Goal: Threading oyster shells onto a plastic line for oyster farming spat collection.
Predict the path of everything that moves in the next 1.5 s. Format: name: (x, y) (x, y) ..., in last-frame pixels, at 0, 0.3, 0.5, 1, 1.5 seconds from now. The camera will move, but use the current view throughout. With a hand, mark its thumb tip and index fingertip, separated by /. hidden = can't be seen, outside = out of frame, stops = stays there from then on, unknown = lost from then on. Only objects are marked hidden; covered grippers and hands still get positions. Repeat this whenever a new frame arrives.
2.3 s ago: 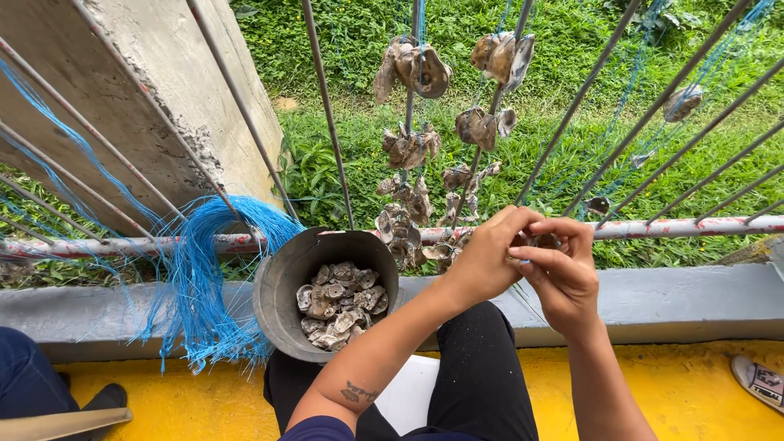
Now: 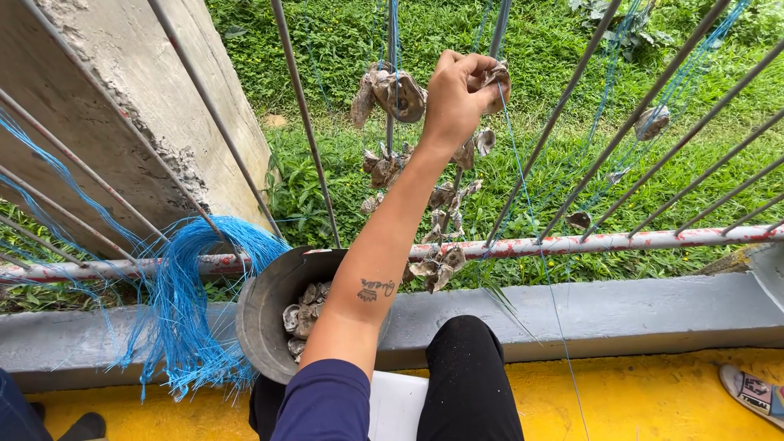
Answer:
grey oyster shell: (492, 76) (488, 72) (490, 72) (494, 68) (490, 60)
single blue plastic line: hidden (534, 230) (494, 294) (502, 107) (493, 102)
left hand: (502, 85)/(498, 71) (504, 75)/(502, 65) (503, 76)/(501, 70) (504, 73)/(504, 65) (507, 67)/(499, 55)

